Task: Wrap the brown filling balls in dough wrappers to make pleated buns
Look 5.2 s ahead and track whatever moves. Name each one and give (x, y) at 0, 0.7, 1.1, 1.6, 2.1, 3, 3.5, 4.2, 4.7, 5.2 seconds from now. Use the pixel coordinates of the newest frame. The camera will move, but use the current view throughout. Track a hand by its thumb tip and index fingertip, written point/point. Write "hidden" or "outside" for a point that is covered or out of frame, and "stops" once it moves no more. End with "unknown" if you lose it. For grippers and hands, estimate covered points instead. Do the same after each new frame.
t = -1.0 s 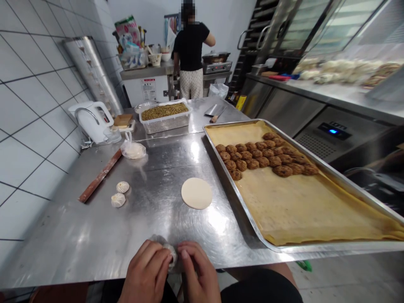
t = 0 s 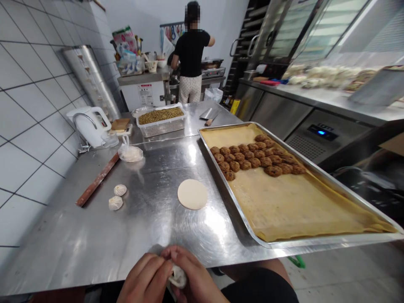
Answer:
pleated white bun: (177, 275) (177, 270) (175, 268) (176, 269) (178, 270) (126, 229) (108, 219) stops
stack of round dough wrappers: (192, 194) (192, 194) (192, 194) (192, 194) (192, 194) (192, 194) (190, 194) (166, 246) (154, 242) (154, 241)
left hand: (163, 270)/(176, 265) (160, 276)/(172, 261) (160, 279)/(173, 267) (162, 276)/(172, 270) (165, 279)/(176, 271) (133, 233)/(123, 220) (113, 219)/(98, 210) (155, 235)/(158, 227) (168, 254)/(167, 253) (160, 247)/(162, 249)
right hand: (173, 245)/(164, 258) (172, 243)/(162, 257) (173, 246)/(163, 260) (173, 249)/(165, 262) (173, 249)/(172, 263) (177, 229)/(177, 220) (189, 186)/(197, 179) (178, 227)/(175, 223) (170, 256)/(165, 243) (163, 244)/(167, 234)

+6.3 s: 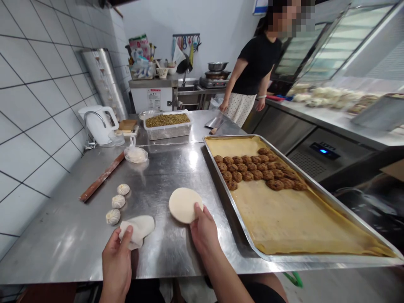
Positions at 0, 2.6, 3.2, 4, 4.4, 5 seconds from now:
stack of round dough wrappers: (186, 205) (189, 195) stops
round dough wrapper: (137, 230) hidden hidden hidden (168, 251) (163, 236)
brown filling ball: (275, 184) (304, 192) (307, 201) (285, 211) (156, 238) (165, 243)
left hand: (131, 226)/(128, 221) (306, 201)/(299, 186) (313, 209)/(311, 191) (284, 219)/(284, 201) (156, 245)/(150, 226) (164, 253)/(167, 234)

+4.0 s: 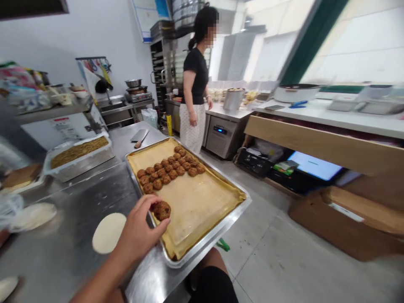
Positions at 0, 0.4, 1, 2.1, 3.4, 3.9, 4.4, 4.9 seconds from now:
brown filling ball: (162, 210) outside outside outside outside outside outside outside
left hand: (164, 217)/(161, 201) outside outside outside outside outside outside outside

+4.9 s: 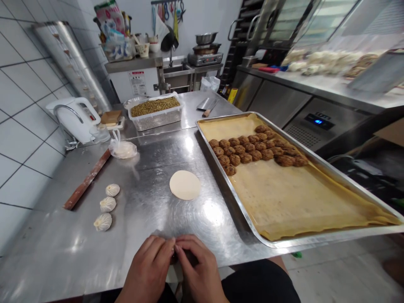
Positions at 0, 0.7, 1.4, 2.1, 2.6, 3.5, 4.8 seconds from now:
round dough wrapper: (174, 268) (174, 260) (177, 265) (177, 258) (176, 257) (177, 263) (190, 291)
left hand: (167, 252)/(176, 246) (169, 252)/(176, 248) (169, 253)/(178, 247) (169, 255)/(178, 251) (171, 256)/(180, 249) (173, 259)/(181, 246) (179, 288)/(193, 286)
right hand: (181, 248)/(174, 249) (181, 255)/(175, 245) (182, 248)/(175, 249) (183, 252)/(177, 251) (183, 250)/(176, 251) (182, 257)/(175, 253) (186, 255)/(178, 274)

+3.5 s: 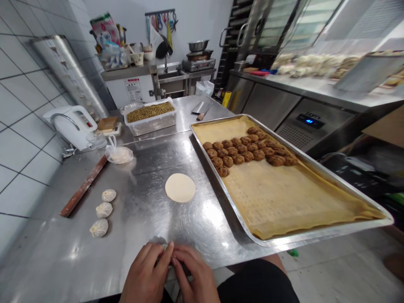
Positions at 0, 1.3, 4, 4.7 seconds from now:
round dough wrapper: (170, 264) (181, 290) (186, 296) (76, 212)
left hand: (166, 260)/(174, 248) (170, 287)/(183, 285) (166, 298)/(180, 279) (81, 213)/(78, 205)
right hand: (175, 259)/(168, 255) (177, 255)/(170, 275) (182, 255)/(170, 278) (184, 234)/(183, 229)

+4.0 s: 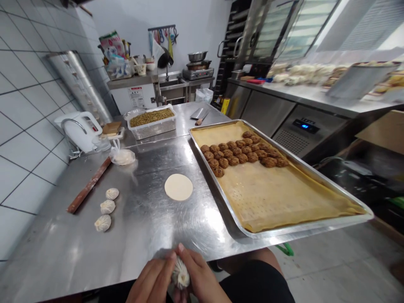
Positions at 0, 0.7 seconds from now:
round dough wrapper: (181, 274) (83, 207)
left hand: (164, 275)/(176, 259) (88, 207)/(84, 200)
right hand: (178, 241)/(168, 263) (181, 224)/(180, 222)

